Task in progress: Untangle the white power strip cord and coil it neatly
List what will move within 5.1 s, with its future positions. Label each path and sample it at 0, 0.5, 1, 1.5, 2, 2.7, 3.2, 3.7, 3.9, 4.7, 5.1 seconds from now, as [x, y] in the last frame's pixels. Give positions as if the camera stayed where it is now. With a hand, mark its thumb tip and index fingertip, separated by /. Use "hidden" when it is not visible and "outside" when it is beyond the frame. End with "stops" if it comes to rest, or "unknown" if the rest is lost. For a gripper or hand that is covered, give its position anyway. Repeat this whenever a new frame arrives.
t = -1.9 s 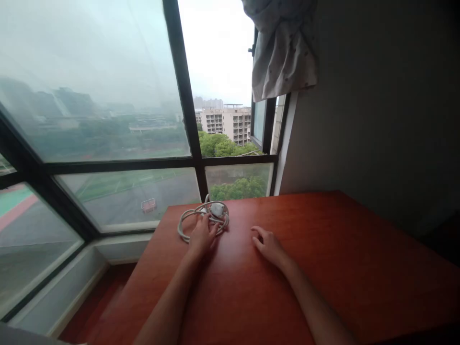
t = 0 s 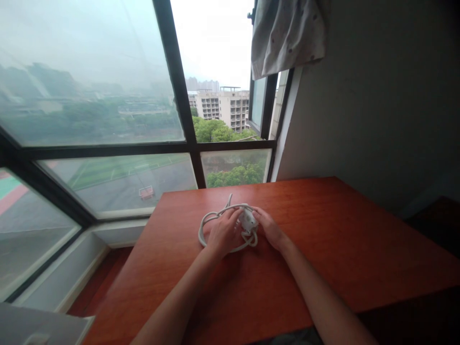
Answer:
white power strip with cord: [247, 220] [247, 221] [247, 219] [257, 227] [260, 227] [271, 216] [276, 220] [277, 226] [276, 226] [272, 225] [270, 228]
left hand: [239, 223]/[244, 210] [241, 222]/[240, 206] [244, 221]/[241, 205] [256, 233]/[255, 210] [255, 232]/[255, 211] [227, 212]/[228, 206] [226, 216]/[226, 217] [223, 211]/[221, 215] [224, 211]/[224, 212] [223, 212]/[226, 201] [222, 212]/[224, 203]
right hand: [253, 212]/[246, 209] [252, 216]/[245, 207] [254, 212]/[242, 207] [252, 216]/[247, 210] [263, 219]/[253, 209] [269, 210]/[270, 210] [277, 205]/[278, 207] [282, 212]/[278, 212] [279, 211]/[275, 210] [273, 209]/[270, 206] [265, 216]/[264, 214]

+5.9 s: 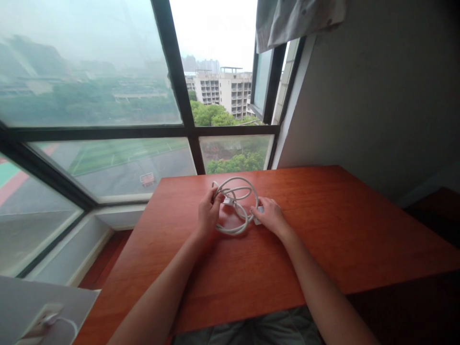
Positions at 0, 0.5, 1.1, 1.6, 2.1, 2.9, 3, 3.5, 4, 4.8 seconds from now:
white power strip with cord: [259, 215] [260, 214] [262, 215] [264, 215] [263, 203] [261, 199] [261, 199] [259, 199] [258, 201] [281, 193]
left hand: [223, 194]/[224, 191] [227, 197]/[228, 192] [232, 200]/[233, 190] [231, 199]/[233, 191] [228, 198]/[229, 188] [237, 203]/[240, 193] [237, 203]/[240, 192] [233, 200]/[235, 191] stops
right hand: [253, 207]/[256, 206] [264, 204]/[261, 194] [267, 205]/[266, 191] [267, 205]/[270, 192] [261, 200]/[272, 196] [271, 202]/[271, 185] [273, 202]/[270, 185] [269, 200]/[266, 185] [260, 204]/[261, 185] [288, 192]/[285, 183]

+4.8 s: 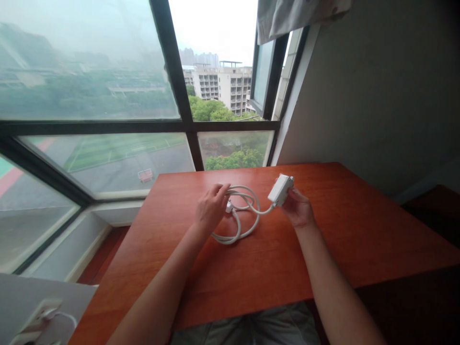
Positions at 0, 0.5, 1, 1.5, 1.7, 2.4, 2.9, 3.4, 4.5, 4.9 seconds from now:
white power strip with cord: [280, 190] [253, 204] [238, 206] [245, 195] [246, 195] [249, 196] [248, 195] [253, 186] [283, 177] [280, 176]
left hand: [228, 197]/[231, 187] [231, 201]/[238, 194] [230, 197]/[235, 194] [234, 198]/[239, 194] [235, 198]/[238, 194] [241, 206]/[242, 199] [242, 204]/[237, 201] [237, 201]/[240, 196] [228, 192]/[228, 186] [225, 192]/[227, 184]
right hand: [288, 189]/[285, 180] [256, 214]/[253, 197] [243, 214]/[232, 207] [249, 207]/[240, 202] [251, 205]/[244, 200] [258, 203]/[259, 192] [253, 204]/[259, 200] [271, 189]/[261, 187] [289, 184]/[292, 177] [286, 185]/[292, 174]

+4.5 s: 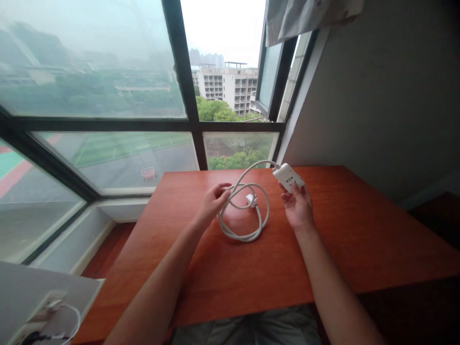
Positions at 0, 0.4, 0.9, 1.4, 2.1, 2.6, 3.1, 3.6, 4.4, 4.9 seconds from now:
white power strip with cord: [288, 178] [285, 177] [292, 179] [281, 190] [277, 198] stops
left hand: [233, 192]/[233, 186] [230, 191]/[231, 184] [219, 189]/[221, 184] [231, 194]/[230, 188] [230, 195]/[226, 189] [231, 196]/[229, 189] [249, 233]/[247, 235] [242, 197]/[243, 199] [257, 232]/[259, 227] [221, 196]/[218, 195]
right hand: [294, 185]/[297, 178] [291, 187]/[297, 176] [299, 184]/[299, 178] [285, 190]/[287, 188] [259, 208]/[264, 211] [260, 205]/[265, 211] [263, 204]/[266, 207] [268, 199]/[271, 205] [261, 204]/[263, 198] [261, 212]/[261, 205]

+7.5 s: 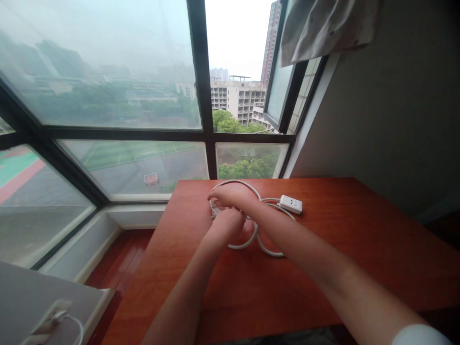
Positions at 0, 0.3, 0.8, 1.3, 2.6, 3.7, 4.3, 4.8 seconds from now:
white power strip with cord: [291, 204] [293, 203] [292, 203] [293, 202] [303, 196] [310, 195] [297, 203] [298, 203]
left hand: [242, 219]/[244, 220] [243, 218]/[241, 224] [242, 207]/[241, 211] [233, 202]/[230, 206] [223, 188]/[223, 187] [210, 192]/[208, 200] [207, 189]/[204, 199] [199, 188]/[197, 200]

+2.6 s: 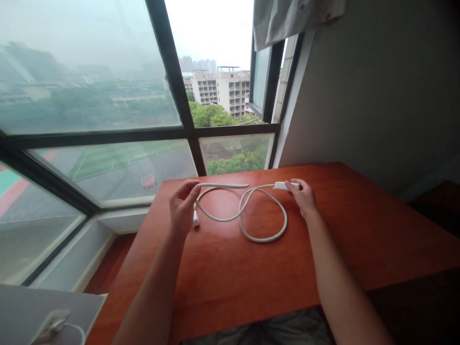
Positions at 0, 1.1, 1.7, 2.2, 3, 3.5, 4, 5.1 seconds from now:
white power strip with cord: [286, 186] [294, 184] [282, 194] [281, 194] [283, 192] [285, 192] [282, 191] [305, 220]
left hand: [200, 186]/[202, 185] [192, 191]/[192, 199] [188, 188]/[186, 198] [177, 188]/[176, 201] [204, 200]/[205, 196] [212, 206]/[215, 207] [265, 193]/[265, 196] [252, 236]/[269, 235]
right hand: [286, 183]/[290, 181] [294, 179]/[299, 178] [283, 190]/[285, 188] [283, 203]/[282, 198] [328, 235]/[317, 235] [323, 221]/[311, 223] [313, 220]/[302, 221] [287, 203]/[277, 202]

